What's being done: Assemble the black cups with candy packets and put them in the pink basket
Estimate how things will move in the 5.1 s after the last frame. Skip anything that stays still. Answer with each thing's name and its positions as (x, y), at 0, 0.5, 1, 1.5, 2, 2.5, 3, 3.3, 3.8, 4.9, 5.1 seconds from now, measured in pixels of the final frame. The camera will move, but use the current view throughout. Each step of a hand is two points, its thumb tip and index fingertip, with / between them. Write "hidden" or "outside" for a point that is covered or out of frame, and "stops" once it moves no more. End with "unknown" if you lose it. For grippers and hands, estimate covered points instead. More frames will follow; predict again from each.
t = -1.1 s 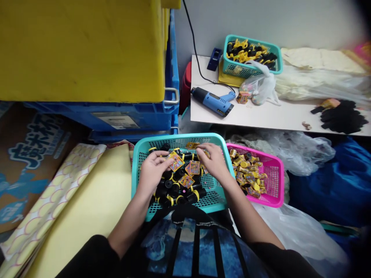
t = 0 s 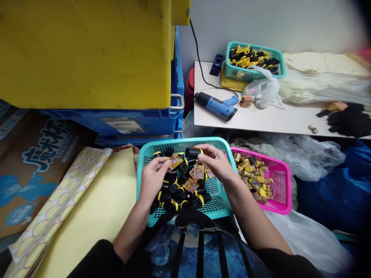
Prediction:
black cup with yellow lid: (194, 153) (196, 161) (196, 163) (194, 164) (189, 170) (194, 179) (243, 174) hidden hidden hidden hidden
orange printed packet sleeve: (175, 161) (180, 165) (182, 165) (183, 166) (184, 171) (192, 179) (242, 174) hidden hidden hidden hidden
orange printed packet sleeve: hidden hidden hidden hidden hidden hidden (204, 173) (204, 173) (201, 171) (166, 158) (165, 160)
left hand: (171, 160)/(170, 160) (175, 163)/(177, 159) (177, 163)/(180, 160) (178, 162)/(180, 159) (190, 176)/(189, 164) (201, 188)/(199, 175) (207, 186)/(205, 169) (196, 179)/(198, 175) (195, 173)/(197, 166) (162, 155)/(162, 155) (161, 157)/(162, 156)
right hand: (196, 157)/(194, 149) (201, 163)/(198, 153) (200, 165)/(197, 158) (200, 161)/(197, 161) (196, 175)/(195, 162) (204, 181)/(187, 167) (243, 179)/(245, 168) (221, 166)/(220, 163) (203, 168)/(203, 168) (177, 160)/(179, 151) (179, 161)/(177, 151)

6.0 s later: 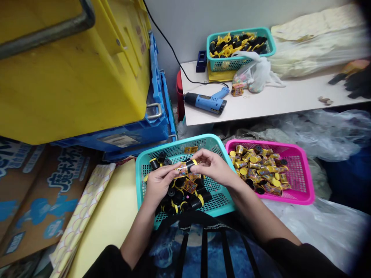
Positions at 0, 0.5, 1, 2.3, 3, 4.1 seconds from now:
black cup with yellow lid: (189, 165) (186, 174) (188, 178) hidden hidden hidden
orange printed packet sleeve: (181, 169) (182, 175) (186, 179) hidden hidden hidden
orange printed packet sleeve: hidden hidden hidden (200, 164) (185, 162) (147, 181)
left hand: (178, 170)/(179, 163) (192, 179)/(189, 168) (198, 186)/(191, 167) (192, 167)/(200, 166) (184, 167)/(176, 156) (142, 178)/(144, 174)
right hand: (190, 170)/(192, 161) (195, 169)/(182, 167) (200, 187)/(190, 171) (206, 161)/(201, 167) (188, 162)/(192, 164) (172, 183)/(171, 172)

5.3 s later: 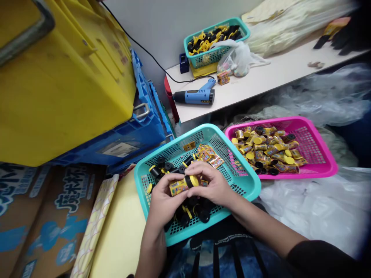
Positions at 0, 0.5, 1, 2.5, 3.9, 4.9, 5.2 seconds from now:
black cup with yellow lid: (188, 183) (189, 184) (184, 176) (189, 174) (189, 179) (205, 176) hidden
orange printed packet sleeve: (179, 187) (186, 185) (180, 177) (186, 177) (184, 180) (202, 176) hidden
left hand: (190, 190)/(183, 179) (200, 191)/(190, 176) (181, 179)/(181, 170) (183, 179)/(185, 172) (192, 184)/(188, 175) (177, 185)/(176, 167) (156, 172)/(160, 167)
right hand: (187, 195)/(186, 176) (197, 178)/(186, 171) (188, 182)/(184, 170) (193, 177)/(192, 168) (195, 176)/(189, 171) (207, 179)/(206, 164) (213, 157)/(210, 146)

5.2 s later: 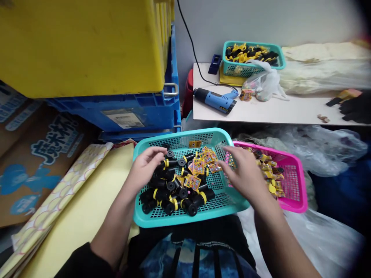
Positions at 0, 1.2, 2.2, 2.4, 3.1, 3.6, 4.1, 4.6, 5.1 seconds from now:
black cup with yellow lid: hidden hidden (209, 152) (198, 153) (192, 160) (186, 168) (191, 174) (197, 179) (196, 176)
orange printed packet sleeve: hidden (181, 157) (179, 161) (179, 160) (178, 163) (181, 168) (187, 174) (193, 178) (193, 176)
left hand: (165, 154)/(168, 151) (180, 153)/(170, 141) (172, 157)/(173, 157) (172, 158)/(174, 157) (171, 157)/(173, 153) (190, 173)/(187, 161) (199, 181)/(195, 168) (201, 188)/(199, 172) (203, 183)/(202, 172)
right hand: (222, 160)/(223, 150) (183, 144)/(185, 158) (213, 148)/(204, 141) (205, 155)/(202, 145) (196, 160)/(193, 155) (196, 159)/(182, 156) (201, 169)/(187, 163) (206, 185)/(194, 170) (202, 182)/(193, 166)

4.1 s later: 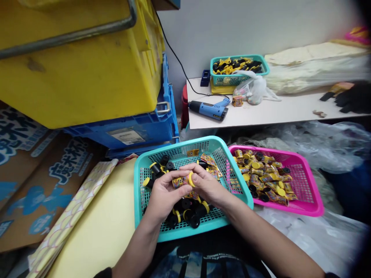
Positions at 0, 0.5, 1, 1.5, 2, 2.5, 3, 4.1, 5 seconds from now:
black cup with yellow lid: hidden hidden hidden hidden (197, 158) (230, 176) (208, 172) (207, 166) (195, 175)
orange printed packet sleeve: hidden hidden hidden hidden hidden (200, 173) (192, 173) (187, 172) (188, 175)
left hand: (192, 187)/(188, 174) (194, 193)/(191, 178) (196, 189)/(194, 178) (188, 179)/(191, 174) (190, 171)/(194, 171) (195, 166)/(198, 166) (187, 170)/(189, 170) (185, 168)/(184, 166) (195, 178)/(190, 168)
right hand: (191, 175)/(181, 171) (196, 189)/(187, 176) (193, 187)/(186, 173) (230, 159)/(228, 153) (197, 161)/(194, 155) (227, 165)/(219, 162) (197, 170)/(196, 172) (211, 171)/(209, 161) (202, 183)/(198, 171)

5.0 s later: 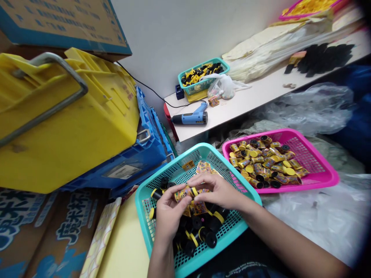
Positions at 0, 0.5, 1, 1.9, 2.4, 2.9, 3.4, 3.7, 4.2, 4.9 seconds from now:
black cup with yellow lid: (188, 192) (193, 197) (194, 196) (244, 157) hidden hidden hidden hidden hidden hidden
orange printed packet sleeve: (182, 195) (187, 200) (188, 199) (241, 156) hidden hidden hidden hidden hidden hidden
orange printed packet sleeve: hidden hidden hidden hidden hidden hidden (198, 171) (198, 171) (184, 190) (165, 186)
left hand: (189, 195)/(184, 186) (196, 201)/(191, 189) (200, 206)/(194, 193) (192, 200)/(189, 183) (186, 197)/(191, 196) (181, 189)/(184, 185) (181, 190)/(185, 187) (180, 191)/(184, 187) (182, 189)/(176, 179) (161, 186)/(162, 183)
right hand: (196, 198)/(190, 187) (196, 192)/(187, 187) (196, 195)/(188, 183) (235, 168)/(236, 155) (191, 179)/(194, 179) (190, 188)/(193, 182) (200, 181)/(201, 177) (202, 179)/(204, 177) (182, 186)/(185, 189) (178, 195)/(180, 185)

